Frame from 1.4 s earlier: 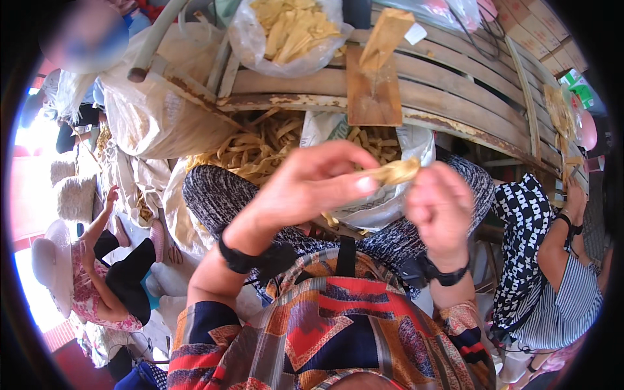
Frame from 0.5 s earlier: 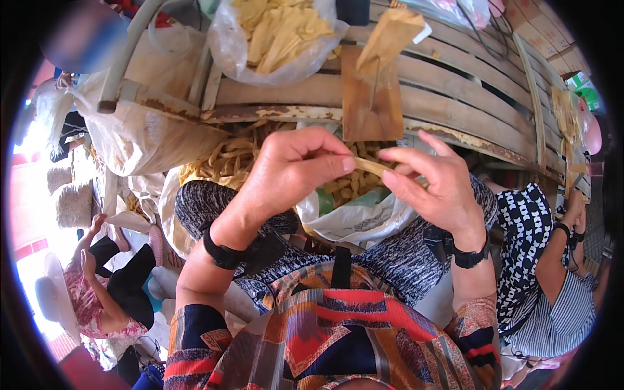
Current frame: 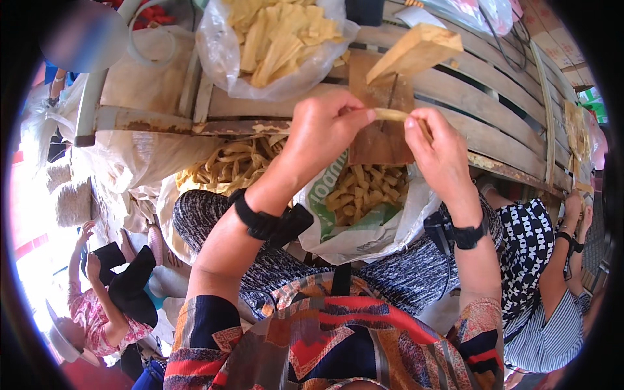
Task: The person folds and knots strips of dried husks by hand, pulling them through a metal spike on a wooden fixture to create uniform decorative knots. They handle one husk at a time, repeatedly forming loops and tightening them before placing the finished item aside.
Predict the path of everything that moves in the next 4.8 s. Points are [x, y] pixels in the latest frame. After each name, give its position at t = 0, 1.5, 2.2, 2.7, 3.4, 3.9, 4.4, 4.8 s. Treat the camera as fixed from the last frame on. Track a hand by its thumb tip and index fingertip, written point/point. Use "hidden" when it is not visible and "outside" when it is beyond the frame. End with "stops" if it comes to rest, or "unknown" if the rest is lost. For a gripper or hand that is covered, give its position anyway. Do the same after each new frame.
pale yellow husk strip: [390, 115] [380, 256] [379, 254] [370, 229] [394, 142] [354, 244] [386, 244] [372, 229]
left hand: [369, 113]/[358, 113] [368, 236]/[379, 214] [345, 258]/[344, 246] [347, 225]/[345, 217] [389, 142]/[385, 146] [353, 244]/[361, 228] [374, 240]/[379, 218] [378, 243]/[382, 246]
right hand: [409, 123]/[413, 125] [404, 262]/[408, 207] [433, 266]/[407, 264] [390, 241]/[393, 249] [413, 140]/[406, 137] [409, 253]/[390, 245] [404, 248]/[411, 205] [418, 251]/[415, 237]

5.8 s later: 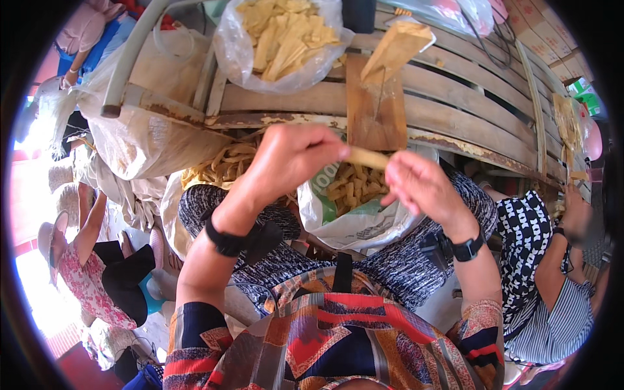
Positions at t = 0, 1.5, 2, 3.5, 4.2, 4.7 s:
pale yellow husk strip: [368, 158] [351, 210] [362, 230] [360, 216] [346, 242] [324, 255]
left hand: [344, 153]/[338, 150] [351, 205]/[356, 189] [360, 223]/[370, 229] [350, 252]/[364, 222] [335, 257]/[341, 238] [314, 272]/[318, 249]
right hand: [392, 163]/[389, 181] [377, 215]/[385, 181] [389, 227]/[393, 188] [367, 228]/[354, 226] [343, 250]/[345, 243] [326, 266]/[329, 258]

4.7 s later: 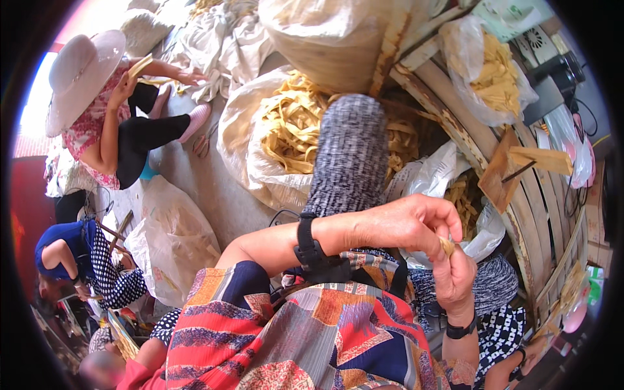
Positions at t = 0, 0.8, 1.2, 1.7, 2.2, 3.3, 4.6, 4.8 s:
pale yellow husk strip: [447, 246] [474, 248] [473, 263] [511, 190] [479, 230] hidden hidden hidden
long pale yellow husk strip: hidden hidden hidden hidden hidden [460, 51] [466, 309] [456, 325]
left hand: [440, 254]/[453, 238] [475, 231]/[468, 222] [467, 252]/[459, 245] [502, 169]/[495, 159] [382, 151]/[380, 143] unknown
right hand: [435, 256]/[436, 251] [474, 259]/[481, 260] [477, 279]/[480, 280] [513, 196]/[512, 208] [494, 233]/[489, 235] [441, 144]/[434, 152] [459, 319]/[447, 311] [461, 336]/[454, 330]

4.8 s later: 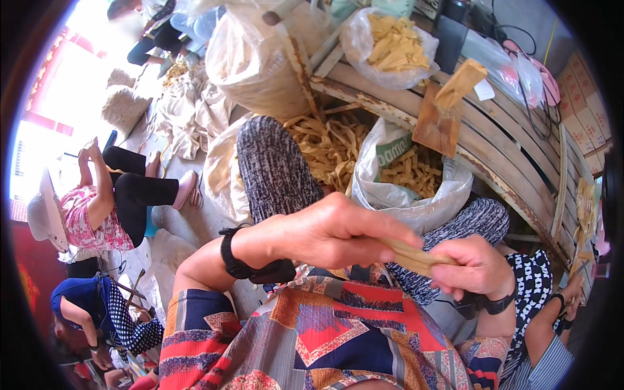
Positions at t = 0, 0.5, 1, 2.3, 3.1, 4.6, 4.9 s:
long pale yellow husk strip: [414, 257] [401, 272] [429, 276] [453, 233] [445, 229] [434, 120] [448, 137]
left hand: [385, 260]/[408, 244] [400, 253]/[402, 246] [438, 291]/[463, 247] [446, 245]/[439, 247] [409, 215]/[406, 207] [424, 117]/[420, 118] [430, 135]/[434, 138]
right hand: [435, 273]/[427, 272] [425, 296]/[411, 279] [444, 269]/[434, 270] [475, 237]/[476, 212] [476, 248]/[454, 247] [458, 137]/[461, 146] [484, 132]/[468, 137]

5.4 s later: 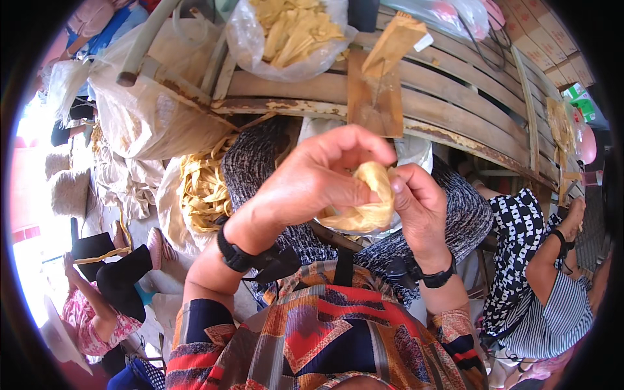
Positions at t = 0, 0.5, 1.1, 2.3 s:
long pale yellow husk strip: [372, 200] [378, 192] [391, 196] [394, 110]
left hand: [371, 191]/[382, 166] [369, 173]/[375, 159] [358, 193]/[361, 184] [382, 119]/[380, 121]
right hand: [395, 179]/[385, 180] [405, 188]/[390, 150] [429, 196]/[417, 223] [402, 116]/[395, 121]

